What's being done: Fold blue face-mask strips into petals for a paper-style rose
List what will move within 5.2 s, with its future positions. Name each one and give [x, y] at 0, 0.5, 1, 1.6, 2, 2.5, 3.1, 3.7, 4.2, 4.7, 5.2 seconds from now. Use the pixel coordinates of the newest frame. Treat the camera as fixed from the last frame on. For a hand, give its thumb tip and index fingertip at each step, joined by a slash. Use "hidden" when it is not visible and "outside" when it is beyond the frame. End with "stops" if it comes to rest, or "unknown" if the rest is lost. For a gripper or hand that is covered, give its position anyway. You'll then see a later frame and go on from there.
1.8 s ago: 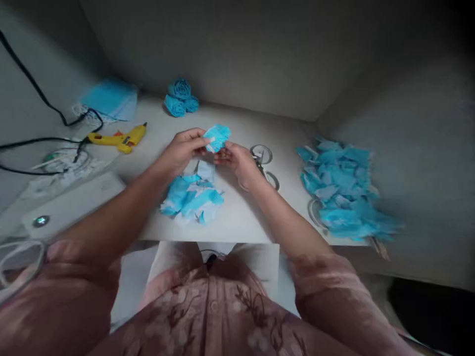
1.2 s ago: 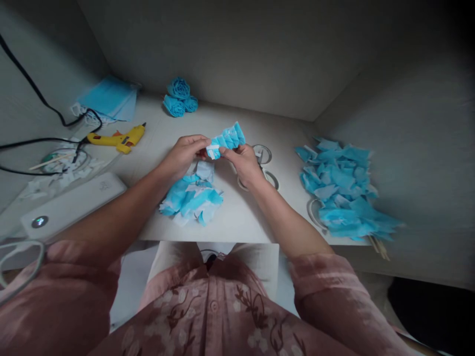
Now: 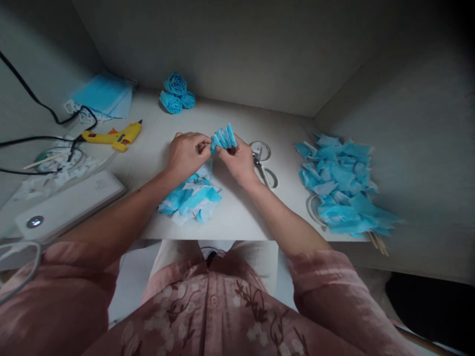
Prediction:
left hand: [206, 149]/[211, 148] [207, 143]/[210, 147] [202, 132]/[202, 137] [213, 145]/[215, 134] [209, 142]/[211, 129] [202, 135]/[203, 137] [210, 148]/[211, 145] [211, 147]/[211, 147] [208, 142]/[209, 145] [208, 141]/[206, 126] [212, 148]/[211, 127]
right hand: [215, 147]/[215, 143] [216, 144]/[218, 144] [220, 143]/[220, 144] [213, 147]/[217, 144] [216, 146]/[216, 141] [218, 143]/[220, 139] [214, 145]/[216, 138] [214, 145]/[216, 138] [217, 141]/[220, 141] [219, 143]/[219, 141] [217, 145]/[217, 132]

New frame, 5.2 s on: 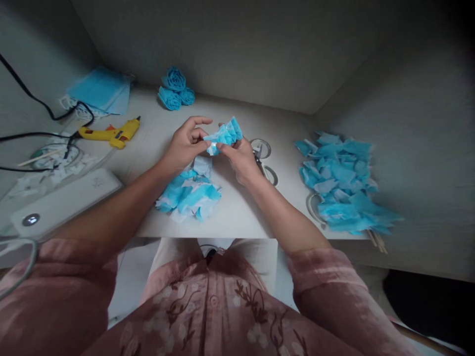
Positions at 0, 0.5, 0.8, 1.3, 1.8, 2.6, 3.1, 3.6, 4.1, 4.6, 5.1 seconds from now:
left hand: [211, 145]/[211, 124] [206, 140]/[208, 120] [198, 128]/[198, 125] [209, 144]/[210, 144] [208, 143]/[211, 146] [210, 140]/[207, 142] [211, 142]/[207, 147] [204, 128]/[204, 139] [210, 144]/[211, 146] [210, 146]/[211, 149] [208, 145]/[209, 150]
right hand: [216, 143]/[216, 129] [218, 140]/[216, 131] [219, 138]/[219, 127] [215, 142]/[216, 130] [215, 144]/[216, 136] [215, 144]/[216, 140] [215, 146]/[213, 136] [215, 143]/[221, 141] [214, 144]/[218, 139] [212, 145]/[215, 136] [210, 147]/[214, 136]

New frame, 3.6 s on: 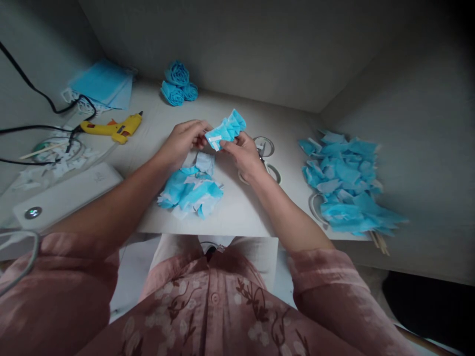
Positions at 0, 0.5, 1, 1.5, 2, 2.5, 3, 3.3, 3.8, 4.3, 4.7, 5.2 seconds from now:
left hand: [207, 124]/[207, 135] [212, 141]/[214, 143] [213, 142]/[214, 146] [211, 142]/[212, 146] [210, 144]/[212, 147] [211, 142]/[211, 145] [210, 140]/[211, 143] [205, 132]/[206, 135] [210, 123]/[201, 134] [221, 140]/[211, 140] [216, 137]/[204, 141] [216, 137]/[204, 141]
right hand: [218, 140]/[224, 138] [217, 141]/[221, 136] [215, 142]/[219, 132] [213, 143]/[217, 133] [213, 144]/[217, 130] [213, 143]/[218, 131] [216, 143]/[220, 134] [219, 141]/[225, 137] [224, 135]/[230, 134] [223, 135]/[228, 134] [216, 138]/[224, 139] [217, 140]/[223, 137]

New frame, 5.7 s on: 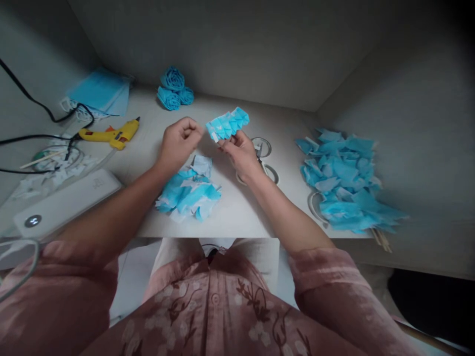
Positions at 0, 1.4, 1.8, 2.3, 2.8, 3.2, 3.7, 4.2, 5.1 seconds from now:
folded blue mask petal strip: [227, 125] [227, 126] [227, 125] [227, 128] [226, 126] [225, 125] [226, 125] [225, 122] [215, 126]
left hand: [202, 134]/[200, 135] [211, 143]/[212, 144] [209, 141]/[212, 146] [208, 142]/[211, 146] [209, 146]/[210, 146] [205, 146]/[209, 146] [204, 142]/[207, 145] [184, 102]/[185, 124] [151, 131]/[153, 126]
right hand: [216, 136]/[224, 139] [214, 139]/[220, 139] [214, 139]/[218, 138] [213, 139]/[217, 140] [211, 140]/[226, 147] [211, 141]/[225, 148] [213, 139]/[219, 141] [220, 137]/[222, 136] [210, 146]/[213, 143]

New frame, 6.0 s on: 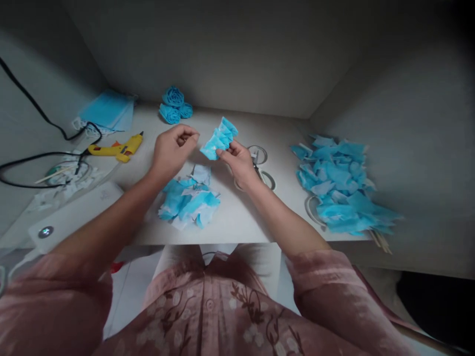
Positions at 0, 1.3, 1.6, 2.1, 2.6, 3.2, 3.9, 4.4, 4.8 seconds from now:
folded blue mask petal strip: [220, 138] [222, 136] [221, 136] [222, 135] [224, 136] [219, 137] [214, 152] [213, 149] [210, 144]
left hand: [197, 138]/[200, 141] [209, 148]/[211, 150] [208, 146]/[209, 148] [200, 144]/[202, 145] [205, 141]/[208, 146] [209, 148]/[211, 143] [209, 155]/[215, 151] [212, 153]/[208, 145] [214, 153]/[208, 146]
right hand: [215, 149]/[217, 148] [214, 146]/[218, 148] [213, 146]/[217, 146] [216, 143]/[220, 142] [219, 144]/[219, 143] [224, 140]/[220, 135] [218, 149]/[213, 140] [219, 149]/[216, 132] [216, 148]/[217, 129]

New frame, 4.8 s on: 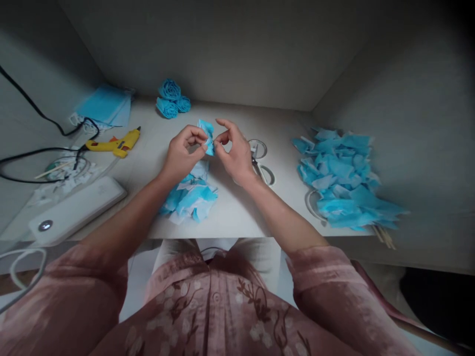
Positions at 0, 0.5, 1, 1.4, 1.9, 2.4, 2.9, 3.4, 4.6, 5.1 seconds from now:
folded blue mask petal strip: [206, 137] [206, 134] [212, 137] [222, 129] [217, 122] [215, 131] [209, 138] stops
left hand: [210, 147]/[203, 140] [206, 140]/[196, 133] [205, 147]/[201, 141] [208, 143]/[206, 128] [199, 139]/[203, 113] [192, 133]/[191, 108] [205, 121]/[199, 125] unknown
right hand: [212, 142]/[213, 122] [231, 123]/[232, 108] [229, 122]/[246, 103] [229, 114]/[253, 84] [234, 108]/[261, 80] [226, 120]/[245, 89] [219, 120]/[229, 91] [232, 116]/[233, 102] [276, 136]/[271, 128] [257, 144]/[248, 141]

